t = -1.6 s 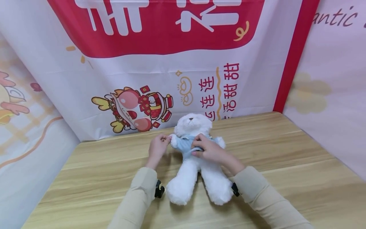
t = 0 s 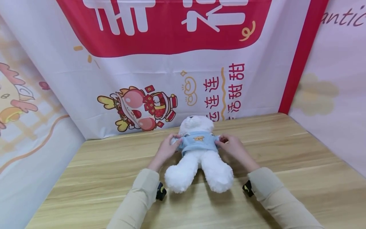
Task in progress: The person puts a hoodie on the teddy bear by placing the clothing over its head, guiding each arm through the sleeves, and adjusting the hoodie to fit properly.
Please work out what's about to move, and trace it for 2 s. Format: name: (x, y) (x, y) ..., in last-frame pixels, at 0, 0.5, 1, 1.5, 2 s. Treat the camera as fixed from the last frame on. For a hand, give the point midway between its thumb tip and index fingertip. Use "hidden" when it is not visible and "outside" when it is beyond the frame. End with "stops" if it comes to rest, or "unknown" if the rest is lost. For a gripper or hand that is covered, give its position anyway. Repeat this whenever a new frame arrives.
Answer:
left hand: (178, 139) (173, 141) (175, 143) (172, 141) (183, 152)
right hand: (214, 142) (216, 138) (213, 139) (215, 138) (206, 146)

